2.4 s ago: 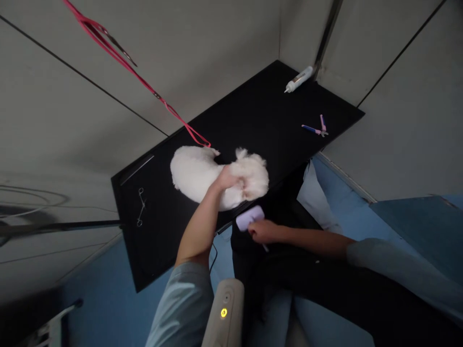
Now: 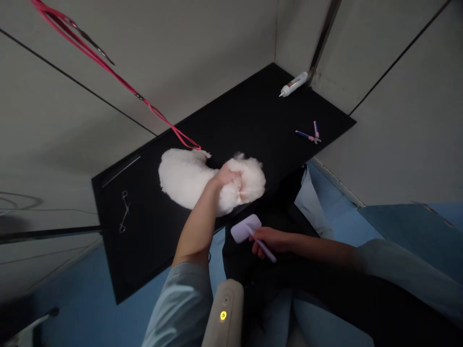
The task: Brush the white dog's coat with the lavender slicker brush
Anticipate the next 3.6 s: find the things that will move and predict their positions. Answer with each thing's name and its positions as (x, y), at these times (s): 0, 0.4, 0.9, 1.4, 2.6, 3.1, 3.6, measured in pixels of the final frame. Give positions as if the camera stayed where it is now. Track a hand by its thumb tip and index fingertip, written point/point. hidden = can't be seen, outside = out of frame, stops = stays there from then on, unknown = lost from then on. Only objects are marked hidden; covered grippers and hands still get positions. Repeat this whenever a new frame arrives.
lavender slicker brush: (249, 230) (251, 208) (250, 212) (246, 227) (247, 199) (255, 200) (251, 212)
right hand: (248, 229)/(249, 232) (248, 218)/(251, 220) (248, 218)/(249, 222) (245, 228)/(248, 232) (263, 200)/(265, 205) (260, 210)/(261, 217) (249, 218)/(253, 220)

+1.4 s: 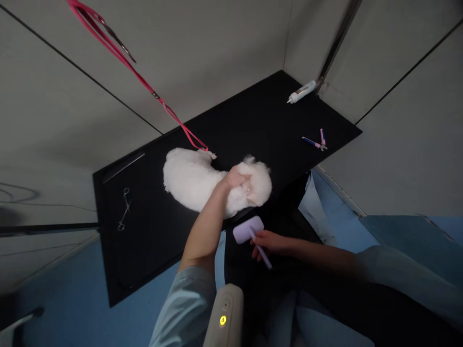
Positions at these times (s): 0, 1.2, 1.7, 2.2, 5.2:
lavender slicker brush: (250, 232) (252, 203) (260, 205) (256, 216) (272, 176)
right hand: (249, 233)/(251, 237) (269, 205)/(270, 210) (265, 215)/(265, 223) (254, 222)/(257, 225) (269, 188)/(269, 189)

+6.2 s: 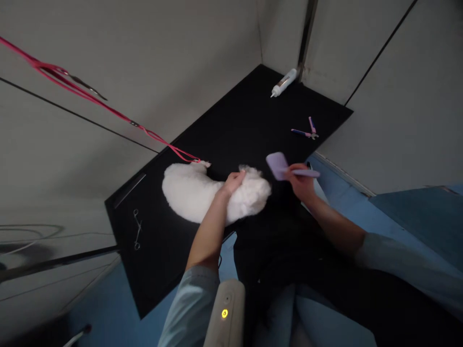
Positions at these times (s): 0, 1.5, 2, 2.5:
lavender slicker brush: (282, 169) (288, 199) (296, 190) (273, 202)
left hand: (250, 174)/(242, 184) (253, 199)/(254, 194) stops
right hand: (279, 181)/(281, 182) (290, 198)/(293, 199) (295, 196)/(298, 195) (288, 189)/(291, 191)

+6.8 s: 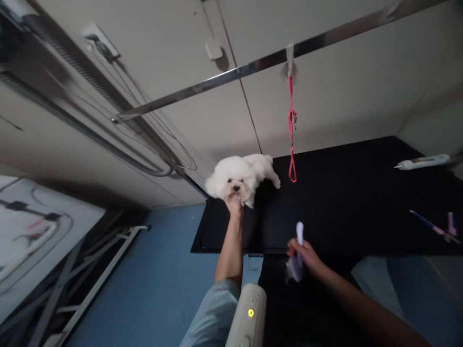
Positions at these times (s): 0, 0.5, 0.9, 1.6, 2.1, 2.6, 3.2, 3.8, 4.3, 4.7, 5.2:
lavender slicker brush: (297, 260) (290, 221) (296, 212) (263, 201) (262, 224) (259, 224) (260, 202) (259, 212) (259, 222) (263, 214) (264, 226)
small white dog: (242, 177) (264, 190) (270, 186) (252, 177) (253, 187) (254, 188) (249, 187) (250, 187) (251, 189) (256, 188) (257, 188)
left hand: (239, 188)/(232, 183) (264, 217)/(249, 201) (274, 177)/(275, 177) (244, 164)/(250, 168) (240, 172)/(246, 177) (236, 175)/(242, 180) (233, 177)/(240, 184) (233, 175)/(239, 183) (235, 175)/(242, 180) (243, 170)/(249, 173) (243, 172)/(248, 178)
right hand: (290, 239)/(289, 247) (275, 203)/(284, 209) (287, 195)/(291, 202) (277, 213)/(275, 213) (265, 230)/(275, 228) (263, 221)/(264, 230) (258, 205)/(261, 213) (257, 216)/(263, 224) (258, 222)/(262, 232) (262, 214)/(264, 225) (261, 220)/(266, 233)

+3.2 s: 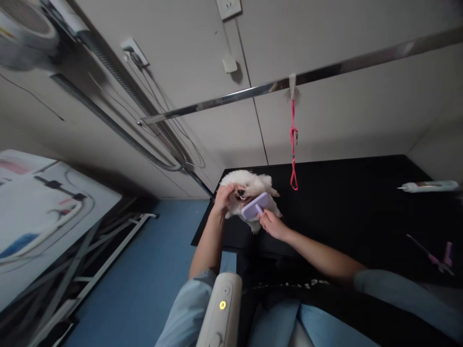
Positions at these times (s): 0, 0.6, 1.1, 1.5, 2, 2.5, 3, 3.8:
lavender slicker brush: (257, 207) (256, 217) (254, 226) (259, 218) (258, 229) (254, 223) (258, 212) (254, 232)
left hand: (234, 183)/(240, 189) (234, 181)/(239, 188) (236, 182)/(242, 186) (243, 177)/(249, 180) (243, 179)/(248, 184) (242, 182)/(248, 187) (241, 183)/(245, 188) (231, 182)/(234, 190)
right hand: (255, 210)/(257, 217) (253, 220)/(258, 228) (253, 225)/(256, 235) (257, 219)/(258, 228) (256, 224)/(259, 236) (254, 222)/(256, 233) (257, 218)/(257, 228) (251, 226)/(254, 236)

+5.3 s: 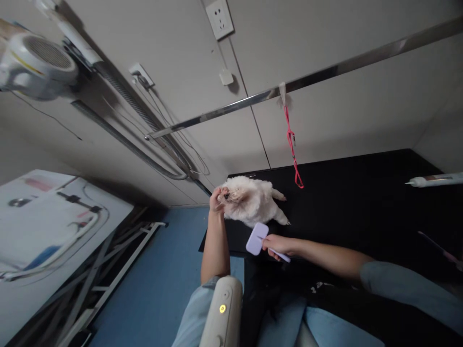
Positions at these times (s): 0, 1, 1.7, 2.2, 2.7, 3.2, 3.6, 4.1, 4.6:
lavender slicker brush: (259, 240) (256, 235) (258, 232) (250, 228) (261, 223) (254, 238) (252, 233) (261, 206) (258, 250)
small white dog: (251, 201) (251, 200) (254, 199) (253, 198) (255, 200) (257, 203) (259, 203) (259, 201) (260, 207)
left hand: (219, 182)/(221, 193) (222, 182)/(222, 194) (235, 174)/(240, 177) (243, 173)/(248, 179) (251, 175)/(254, 181) (252, 175)/(253, 182) (256, 176)/(256, 184) (259, 177)/(262, 185) (260, 179)/(260, 189)
right hand: (253, 236)/(260, 241) (252, 233)/(256, 239) (253, 226)/(260, 236) (250, 227)/(252, 237) (258, 229)/(258, 239) (252, 230)/(253, 241) (252, 226)/(252, 237) (257, 219)/(257, 226) (253, 237)/(256, 250)

